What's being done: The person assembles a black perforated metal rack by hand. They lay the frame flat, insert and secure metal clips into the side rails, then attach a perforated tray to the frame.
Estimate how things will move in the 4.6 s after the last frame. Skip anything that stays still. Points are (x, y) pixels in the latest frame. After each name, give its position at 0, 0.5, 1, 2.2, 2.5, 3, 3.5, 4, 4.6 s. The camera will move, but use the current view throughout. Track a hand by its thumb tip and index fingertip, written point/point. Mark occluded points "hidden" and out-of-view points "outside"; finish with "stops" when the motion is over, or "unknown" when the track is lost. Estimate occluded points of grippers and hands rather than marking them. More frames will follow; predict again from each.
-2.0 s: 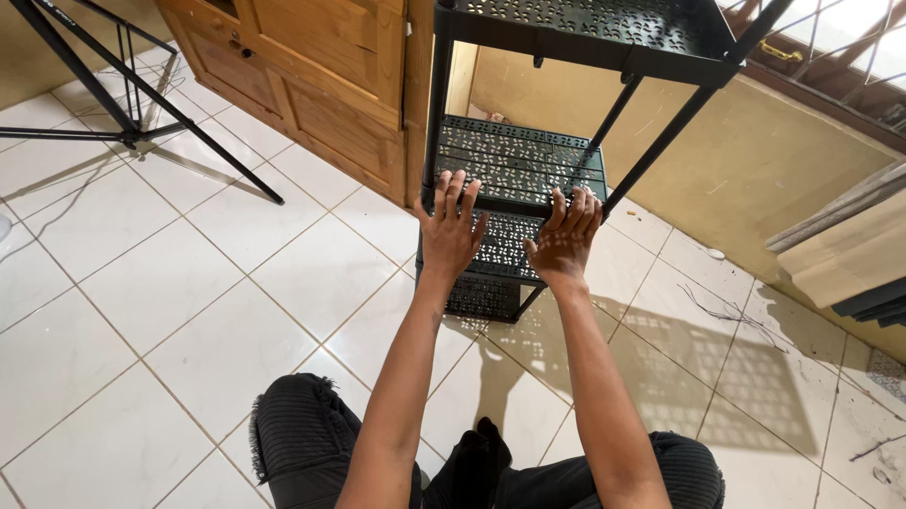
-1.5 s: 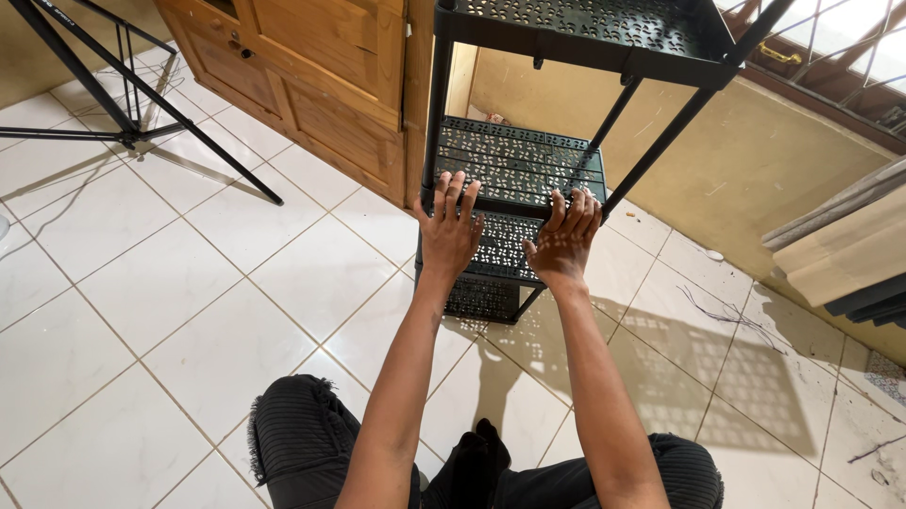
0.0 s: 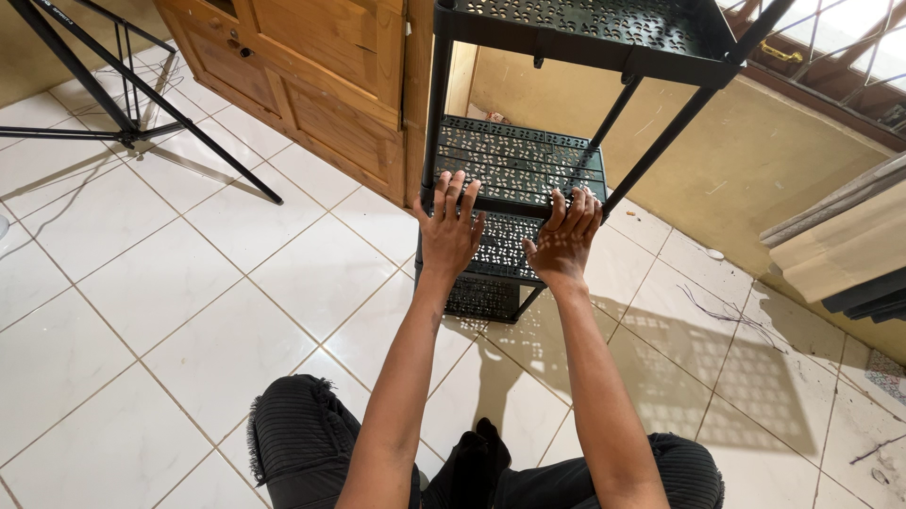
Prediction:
left hand: (483, 212)/(474, 182) (482, 211)/(474, 183) (483, 211)/(475, 182) (482, 210)/(474, 182) (481, 210)/(473, 182) (481, 210)/(474, 182) (474, 220)/(475, 185) (454, 240)/(473, 193) (433, 206)/(435, 189)
right hand: (523, 240)/(560, 189) (522, 240)/(560, 189) (523, 239)/(561, 190) (522, 240)/(560, 190) (523, 239)/(559, 190) (523, 240)/(560, 190) (523, 245)/(562, 191) (524, 260)/(565, 201) (543, 250)/(547, 230)

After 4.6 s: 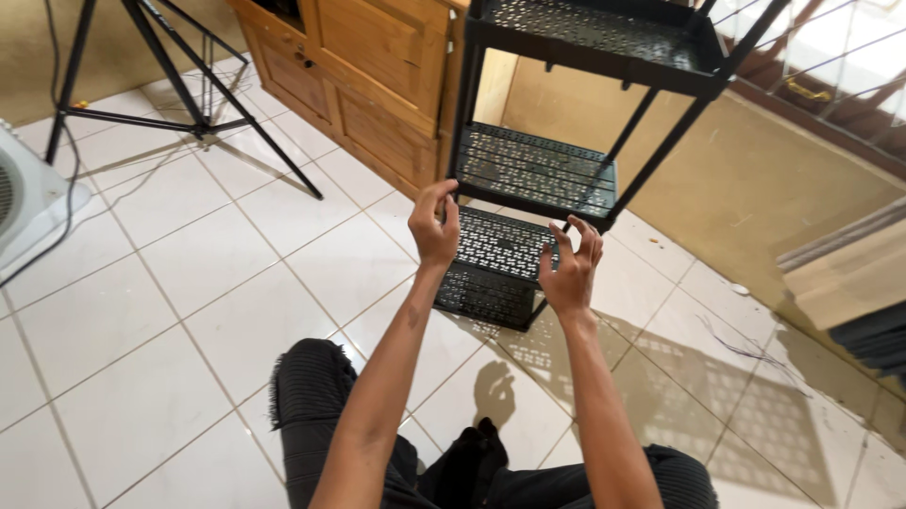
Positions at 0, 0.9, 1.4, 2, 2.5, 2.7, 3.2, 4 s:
black perforated tiered rack: (537, 173) (544, 173) (550, 173) (552, 181) (578, 183) (595, 179) (591, 180) (545, 216)
left hand: (449, 197)/(452, 181) (465, 180)/(464, 169) (479, 192)/(477, 184) (489, 210)/(487, 199) (503, 217)/(504, 203) (510, 219)/(510, 207) (513, 238)/(505, 217) (441, 251)/(446, 240)
right hand: (547, 247)/(551, 227) (513, 233)/(518, 190) (521, 226)/(545, 189) (500, 215)/(485, 215) (531, 211)/(514, 212) (524, 210)/(526, 207) (526, 225)/(530, 219) (520, 270)/(522, 268)

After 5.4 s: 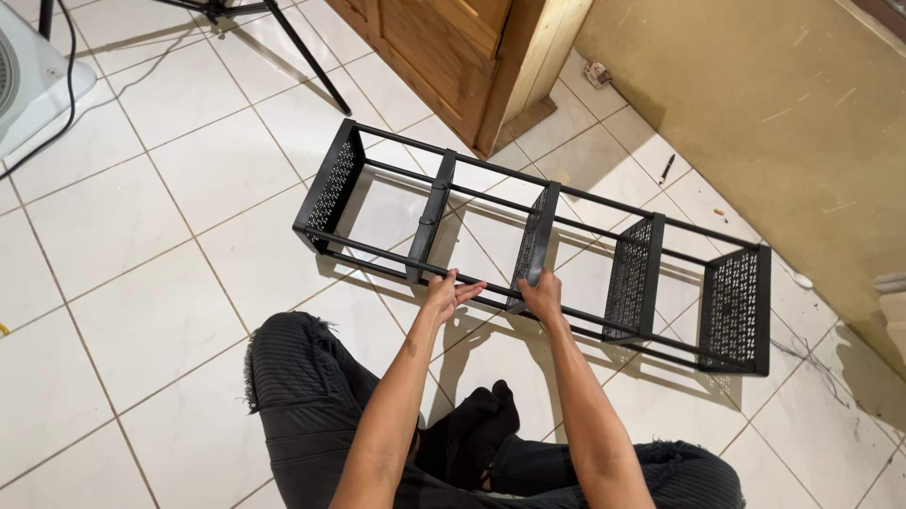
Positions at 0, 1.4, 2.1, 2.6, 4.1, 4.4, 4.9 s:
black perforated tiered rack: (534, 246) (535, 250) (528, 258) (520, 254) (534, 277) stops
left hand: (451, 267)/(459, 269) (475, 257)/(475, 260) (426, 274)/(421, 268) (340, 266)/(347, 236) (396, 319)/(389, 314) (388, 291)/(391, 288) (392, 288)/(401, 285)
right hand: (520, 279)/(528, 275) (507, 275)/(519, 258) (475, 299)/(476, 282) (460, 298)/(460, 281) (410, 294)/(409, 289) (415, 300)/(416, 295) (421, 302)/(420, 297)

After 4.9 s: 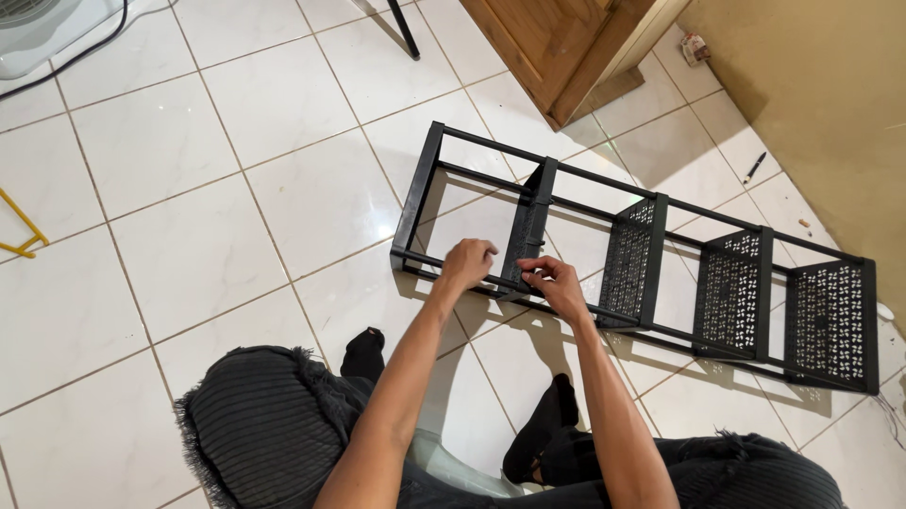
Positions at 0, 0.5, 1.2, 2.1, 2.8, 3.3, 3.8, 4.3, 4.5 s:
small black hook clip: (534, 242) (529, 245) (529, 243) (514, 226) (545, 216) (568, 189) (574, 189) stops
left hand: (489, 254)/(496, 252) (526, 240)/(521, 241) (525, 239)/(524, 241) (510, 222)/(510, 225) (540, 216)/(540, 217) (544, 190)/(539, 189) stops
right hand: (525, 274)/(524, 269) (517, 275)/(537, 250) (521, 274)/(535, 247) (527, 269)/(524, 257) (543, 223)/(541, 216) (572, 200)/(569, 195) stops

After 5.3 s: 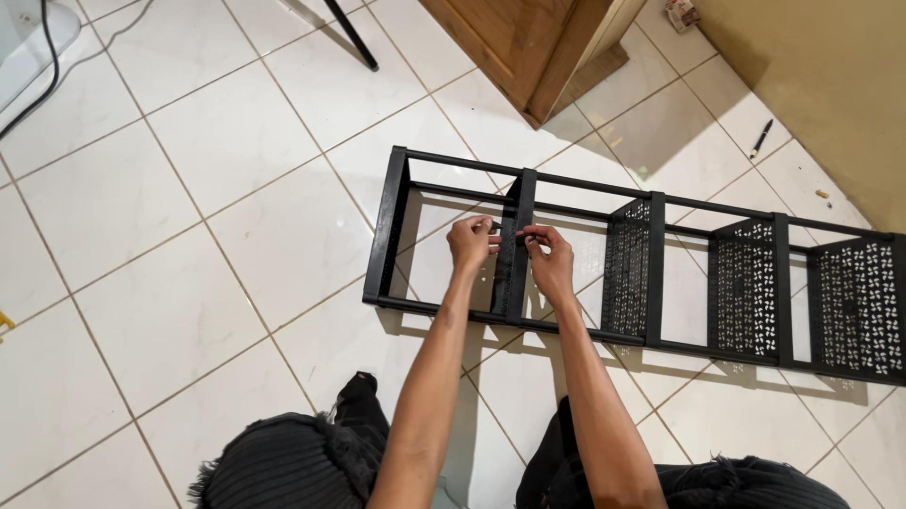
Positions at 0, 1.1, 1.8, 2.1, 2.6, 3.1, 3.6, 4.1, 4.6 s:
small black hook clip: (532, 239) (487, 245) (448, 229) (448, 230) (463, 226) (469, 230) (476, 234) stops
small black hook clip: (493, 226) (479, 248) (441, 226) (444, 227) (459, 229) (475, 230) (431, 255) stops
left hand: (488, 221)/(490, 217) (477, 238)/(484, 231) (436, 229)/(444, 218) (433, 232)/(444, 217) (451, 234)/(456, 215) (458, 233)/(469, 211) (387, 223)/(393, 210) (380, 258)/(373, 257) (390, 254)/(381, 251)
right hand: (530, 238)/(525, 231) (483, 237)/(483, 233) (442, 237)/(444, 228) (435, 241)/(443, 226) (461, 233)/(465, 225) (494, 227)/(490, 219) (490, 239)/(490, 232) (447, 288)/(455, 277) (466, 281)/(478, 286)

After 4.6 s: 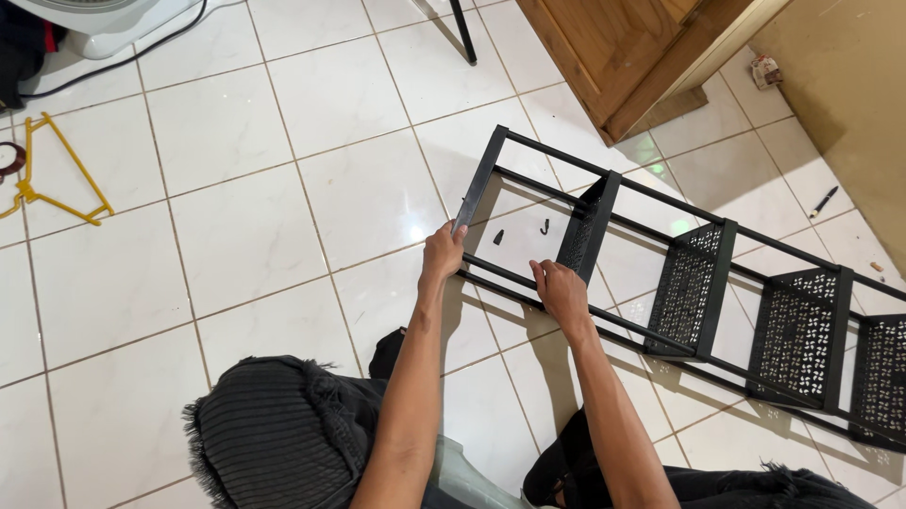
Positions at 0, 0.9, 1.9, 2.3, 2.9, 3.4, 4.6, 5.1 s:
black perforated tiered rack: (691, 291) (714, 289) (715, 284) (714, 285) (715, 285) (717, 287) (718, 287) (722, 296)
left hand: (464, 225)/(453, 222) (484, 244)/(476, 231) (482, 241)/(477, 232) (486, 239)/(477, 233) (487, 237)/(480, 231) (484, 238)/(477, 230) (485, 236)/(479, 228) (490, 261)/(481, 232)
right hand: (533, 263)/(541, 272) (508, 259)/(514, 264) (486, 255)/(493, 247) (486, 254)/(488, 246) (487, 254)/(492, 250) (485, 256)/(493, 249) (483, 256)/(493, 245) (519, 279)/(515, 273)

